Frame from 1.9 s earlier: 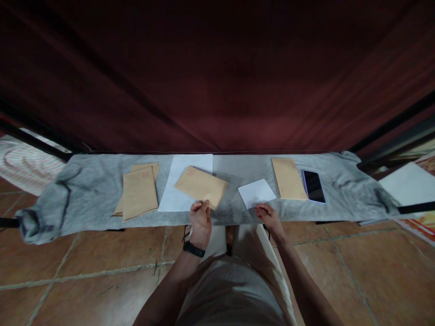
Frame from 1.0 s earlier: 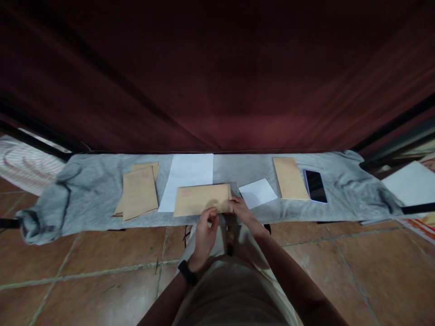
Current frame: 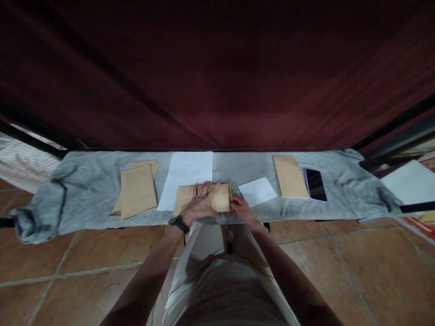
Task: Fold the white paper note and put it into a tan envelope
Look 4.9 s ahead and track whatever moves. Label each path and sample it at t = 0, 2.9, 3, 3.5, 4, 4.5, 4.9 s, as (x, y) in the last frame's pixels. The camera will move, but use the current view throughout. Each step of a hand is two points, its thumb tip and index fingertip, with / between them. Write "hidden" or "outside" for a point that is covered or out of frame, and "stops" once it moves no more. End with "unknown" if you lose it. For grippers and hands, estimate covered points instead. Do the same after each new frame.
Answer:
right hand: (229, 204)/(226, 202) (230, 192)/(227, 193) (236, 194)/(233, 193) (264, 193)/(271, 184) (264, 193)/(266, 191) (272, 193)/(270, 191) (267, 195)/(265, 198)

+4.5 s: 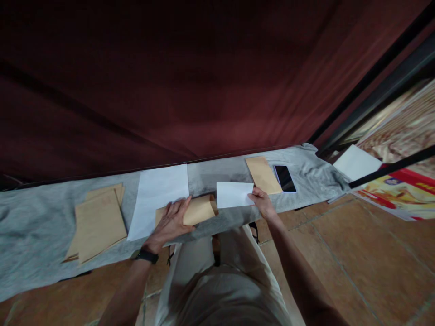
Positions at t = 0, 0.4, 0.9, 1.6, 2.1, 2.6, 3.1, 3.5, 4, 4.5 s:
tan envelope: (187, 213) (186, 213) (186, 213) (186, 212) (190, 211) (192, 212) (194, 210) (195, 209) (197, 205) (213, 185)
folded white paper note: (235, 195) (230, 202) (230, 203) (222, 203) (220, 206) (220, 201) (221, 200) (222, 198) (224, 198) hidden
left hand: (192, 227)/(190, 197) (192, 227)/(191, 197) (193, 227)/(190, 198) (193, 227)/(191, 198) (196, 227)/(196, 197) (198, 227)/(198, 197) (199, 225)/(199, 197) (200, 225)/(201, 196) (199, 218)/(203, 193) (212, 209)/(205, 199)
right hand: (248, 195)/(247, 193) (244, 198)/(243, 201) (247, 201)/(249, 205) (236, 202)/(235, 205) (224, 206)/(224, 211) (219, 208)/(218, 212) (219, 208)/(218, 210) (221, 206)/(223, 206) (222, 207)/(223, 208) unknown

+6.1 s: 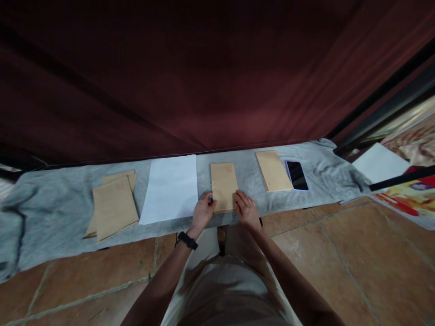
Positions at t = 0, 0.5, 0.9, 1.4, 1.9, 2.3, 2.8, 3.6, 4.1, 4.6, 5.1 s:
left hand: (216, 201)/(214, 194) (229, 206)/(233, 195) (224, 213)/(227, 202) (222, 210)/(230, 201) (228, 212)/(230, 209) (229, 211)/(232, 207) (230, 215)/(234, 208) (228, 219)/(235, 208) (224, 218)/(232, 207) (219, 217)/(221, 206) (225, 216)/(228, 204)
right hand: (237, 205)/(233, 195) (237, 206)/(233, 195) (238, 205)/(235, 196) (239, 202)/(235, 191) (238, 210)/(231, 201) (239, 209)/(230, 200) (238, 213)/(231, 202) (237, 216)/(231, 204) (237, 216)/(231, 204) (242, 216)/(237, 203) (233, 214)/(229, 202)

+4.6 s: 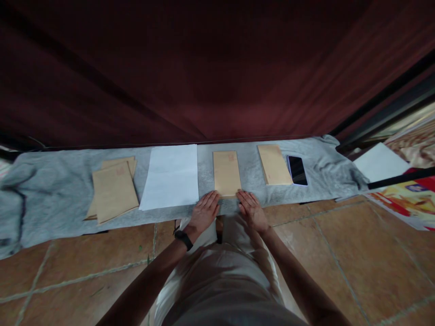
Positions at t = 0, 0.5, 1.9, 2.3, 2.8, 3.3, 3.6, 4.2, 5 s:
left hand: (218, 206)/(220, 196) (223, 205)/(227, 195) stops
right hand: (240, 207)/(236, 194) (232, 205)/(228, 193) (231, 190)/(226, 183) (232, 179)/(228, 172) (219, 181)/(214, 175) (230, 176)/(226, 169) (235, 169)/(232, 163) (237, 171)/(236, 164) (236, 205)/(230, 194)

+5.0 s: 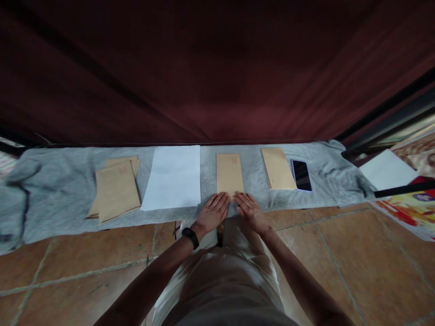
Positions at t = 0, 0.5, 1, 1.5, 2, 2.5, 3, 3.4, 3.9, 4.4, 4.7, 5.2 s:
left hand: (226, 210)/(230, 200) (226, 210)/(230, 199) (223, 206)/(228, 200) (221, 202)/(224, 199) (221, 200)/(223, 199) (221, 199)/(223, 199) (222, 198)/(223, 198) (222, 198)/(222, 198) (222, 197)/(223, 196) (228, 211)/(233, 203) stops
right hand: (239, 209)/(233, 197) (240, 207)/(234, 196) (239, 203)/(234, 197) (242, 201)/(237, 198) (242, 199)/(239, 197) stops

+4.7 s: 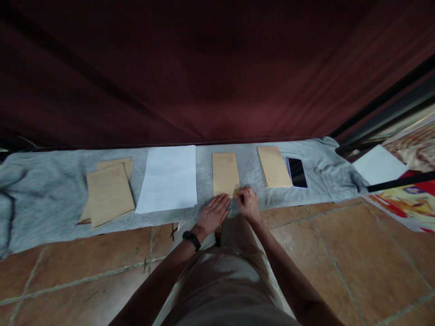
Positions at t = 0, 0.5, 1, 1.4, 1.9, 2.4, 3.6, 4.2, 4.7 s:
left hand: (227, 212)/(231, 201) (227, 212)/(232, 201) (227, 212)/(231, 201) (225, 212)/(229, 200) (220, 211)/(222, 198) (229, 213)/(229, 199) (224, 213)/(220, 197) (228, 213)/(229, 197) (227, 212)/(225, 198)
right hand: (239, 196)/(238, 196) (240, 196)/(239, 195) (235, 202)/(231, 195) (228, 209)/(226, 196) (234, 210)/(233, 196) stops

